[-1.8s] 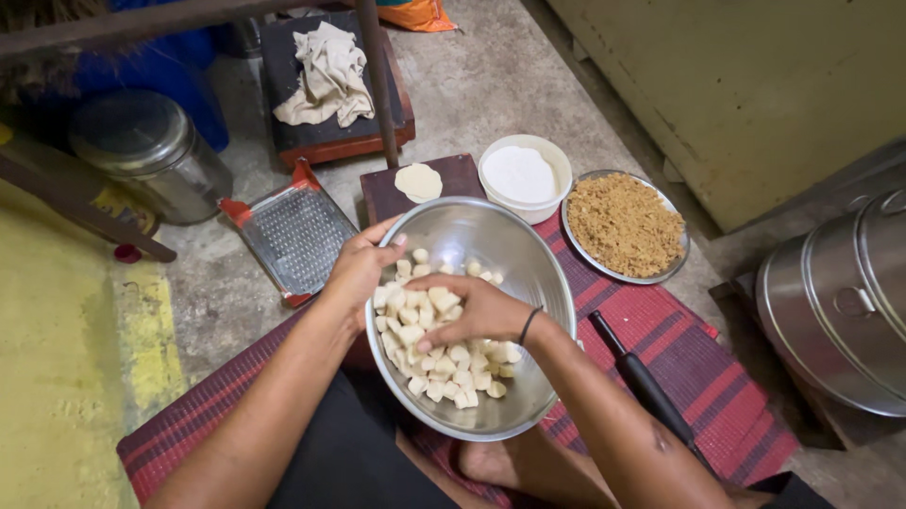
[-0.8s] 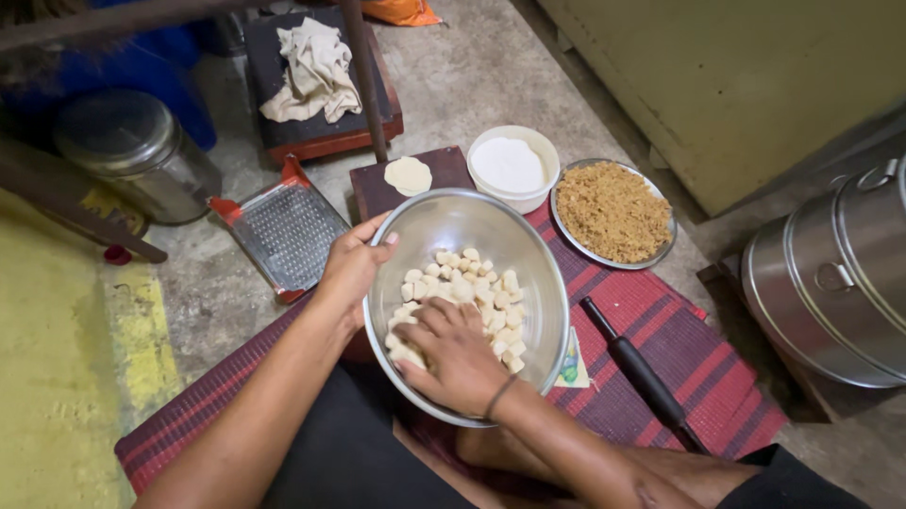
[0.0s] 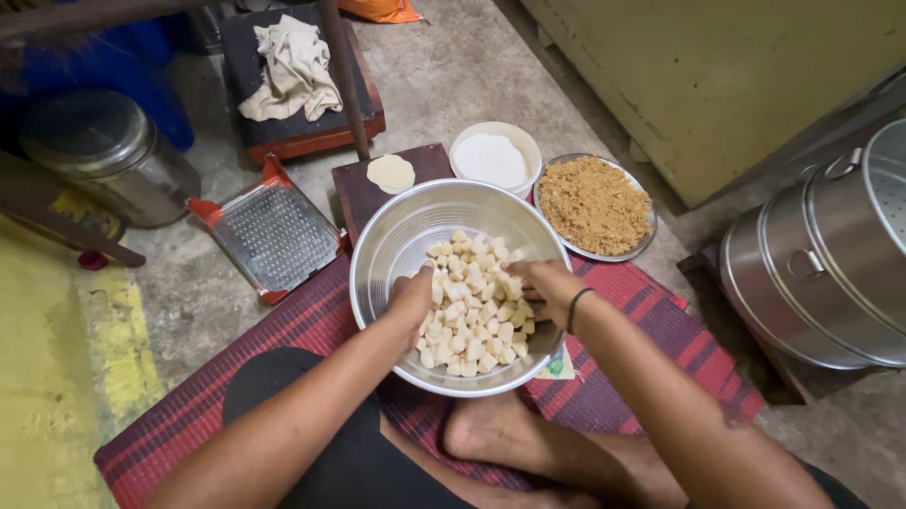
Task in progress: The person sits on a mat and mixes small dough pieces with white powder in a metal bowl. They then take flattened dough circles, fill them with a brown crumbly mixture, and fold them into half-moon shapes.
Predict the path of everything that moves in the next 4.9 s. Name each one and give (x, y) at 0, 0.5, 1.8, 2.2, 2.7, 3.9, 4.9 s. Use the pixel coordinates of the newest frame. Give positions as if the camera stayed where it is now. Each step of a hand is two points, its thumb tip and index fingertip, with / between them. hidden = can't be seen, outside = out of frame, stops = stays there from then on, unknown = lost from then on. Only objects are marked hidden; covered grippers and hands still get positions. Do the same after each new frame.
pile of small dough pieces: (471, 304) (471, 300) (449, 294) (451, 305) (449, 288) (448, 318) (450, 305)
left hand: (430, 265)/(435, 287) (440, 259)/(447, 283) (406, 263)/(411, 274) (441, 253)/(458, 276) (426, 247)/(422, 230) (406, 284)/(423, 300) (415, 272)/(427, 275)
right hand: (500, 269)/(516, 278) (473, 264)/(484, 283) (480, 276)/(496, 284) (449, 272)/(444, 286) (480, 246)/(476, 228) (483, 286)/(506, 299) (490, 246)/(501, 256)

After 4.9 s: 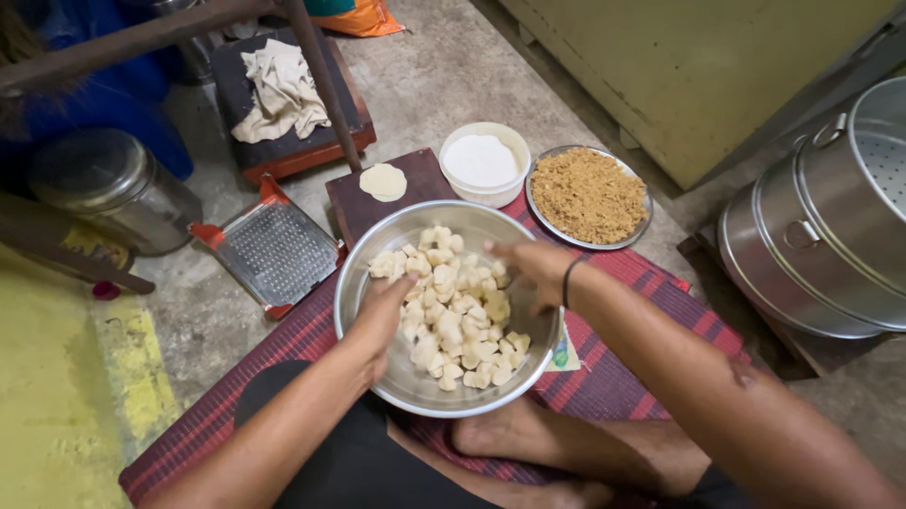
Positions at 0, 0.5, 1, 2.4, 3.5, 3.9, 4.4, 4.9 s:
pile of small dough pieces: (452, 308) (460, 327) (454, 301) (447, 305) (453, 316) (451, 319) (446, 305) (445, 310)
left hand: (413, 278)/(427, 280) (440, 304)/(459, 333) (442, 295)/(455, 272) (424, 300)/(424, 305) (443, 246)/(447, 255) (453, 253)/(454, 255) (442, 305)/(449, 286) (423, 303)/(441, 280)
right hand: (486, 247)/(500, 256) (458, 313)/(454, 307) (492, 295)/(478, 254) (483, 286)/(505, 284) (447, 272)/(443, 257) (454, 267)/(445, 249) (500, 311)/(493, 301) (476, 317)/(470, 302)

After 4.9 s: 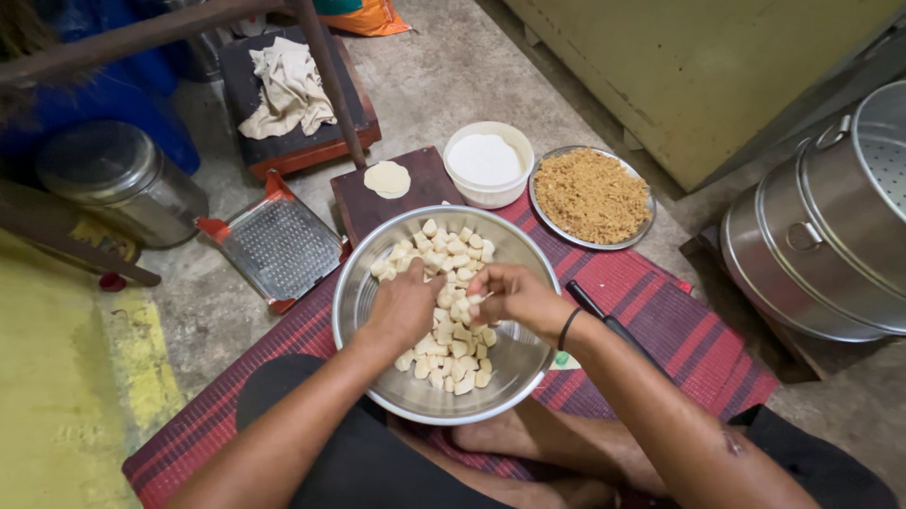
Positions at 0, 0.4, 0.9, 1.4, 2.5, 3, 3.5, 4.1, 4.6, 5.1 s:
left hand: (425, 298)/(443, 276) (438, 276)/(435, 268) (451, 291)/(452, 280) (458, 291)/(455, 273) (391, 251)/(404, 261) (375, 243)/(379, 304) (427, 279)/(412, 275) (424, 347)/(413, 330) (423, 293)/(435, 285) (415, 291)/(422, 275)
right hand: (477, 313)/(472, 297) (468, 312)/(464, 295) (463, 302)/(452, 277) (470, 289)/(458, 274) (515, 245)/(493, 253) (527, 239)/(537, 292) (485, 287)/(475, 279) (476, 302)/(468, 299) (467, 295)/(453, 279) (504, 263)/(506, 275)

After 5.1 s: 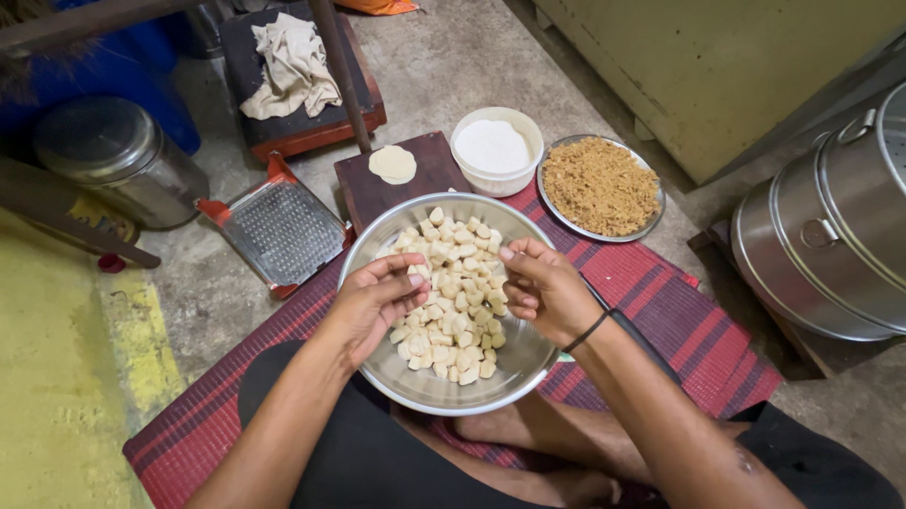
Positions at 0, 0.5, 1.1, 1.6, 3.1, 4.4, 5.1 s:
left hand: (414, 278)/(422, 262) (425, 284)/(430, 274) (396, 265)/(411, 283) (404, 251)/(399, 301) (422, 276)/(441, 263) (440, 345)/(436, 322) (439, 276)/(449, 283)
right hand: (506, 251)/(507, 263) (486, 260)/(487, 287) (514, 249)/(507, 266) (532, 235)/(537, 285) (471, 278)/(460, 265) (502, 301)/(493, 292) (472, 277)/(463, 266)

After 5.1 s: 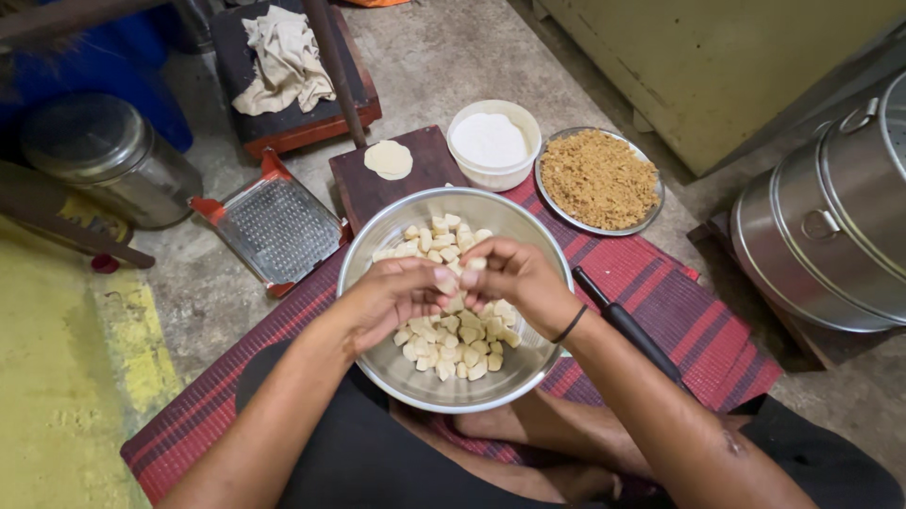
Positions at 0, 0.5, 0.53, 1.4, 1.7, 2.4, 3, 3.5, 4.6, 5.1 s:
pile of small dough pieces: (452, 300) (451, 299) (451, 299) (454, 296) (454, 285) (455, 289) (448, 289) (454, 297) (454, 276) (450, 278)
left hand: (438, 273)/(448, 280) (396, 246)/(387, 289) (399, 244)/(391, 290) (418, 256)/(435, 273) (448, 251)/(451, 270) (436, 237)/(451, 224) (419, 285)/(430, 297) (446, 284)/(448, 273) (449, 236)/(441, 213) (434, 231)/(436, 204)
right hand: (472, 274)/(462, 263) (495, 242)/(508, 278) (495, 241)/(509, 280) (472, 262)/(469, 284) (462, 256)/(462, 278) (466, 243)/(455, 223) (474, 285)/(497, 291) (461, 297)/(460, 273) (485, 258)/(460, 219) (474, 255)/(459, 220)

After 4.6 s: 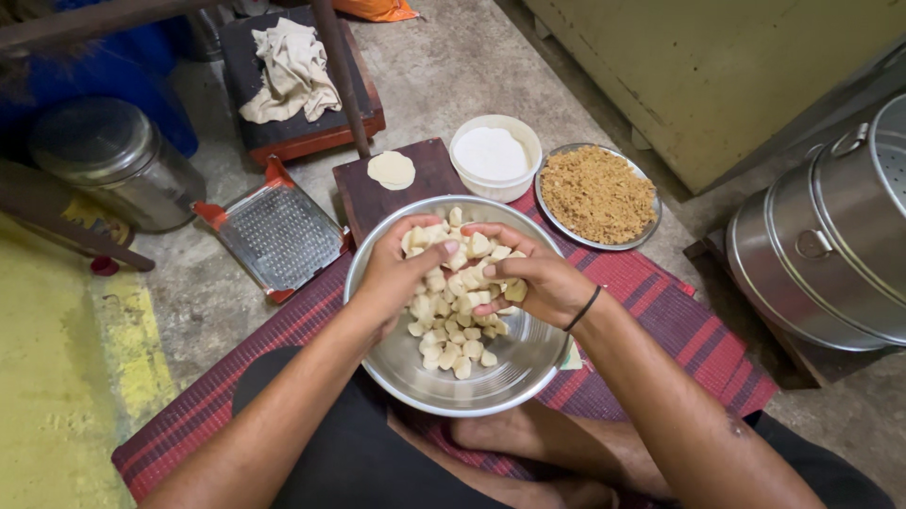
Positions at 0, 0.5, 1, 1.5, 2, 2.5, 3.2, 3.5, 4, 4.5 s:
pile of small dough pieces: (457, 287) (453, 289) (454, 293) (453, 293) (458, 296) (456, 297) (457, 295) (454, 294) (451, 297) (452, 304)
left hand: (453, 247)/(445, 225) (439, 243)/(439, 216) (447, 247)/(458, 239) (443, 264)/(450, 241) (459, 281)/(464, 265) (451, 261)/(456, 254) (432, 243)/(449, 242) (408, 240)/(410, 236) (440, 246)/(435, 267) (428, 304)/(432, 264)
right hand: (489, 269)/(464, 231) (478, 267)/(463, 232) (474, 257)/(476, 242) (476, 272)/(469, 225) (484, 256)/(470, 213) (479, 273)/(465, 219) (478, 248)/(459, 241) (501, 244)/(499, 234) (452, 239)/(474, 237) (445, 271)/(450, 243)

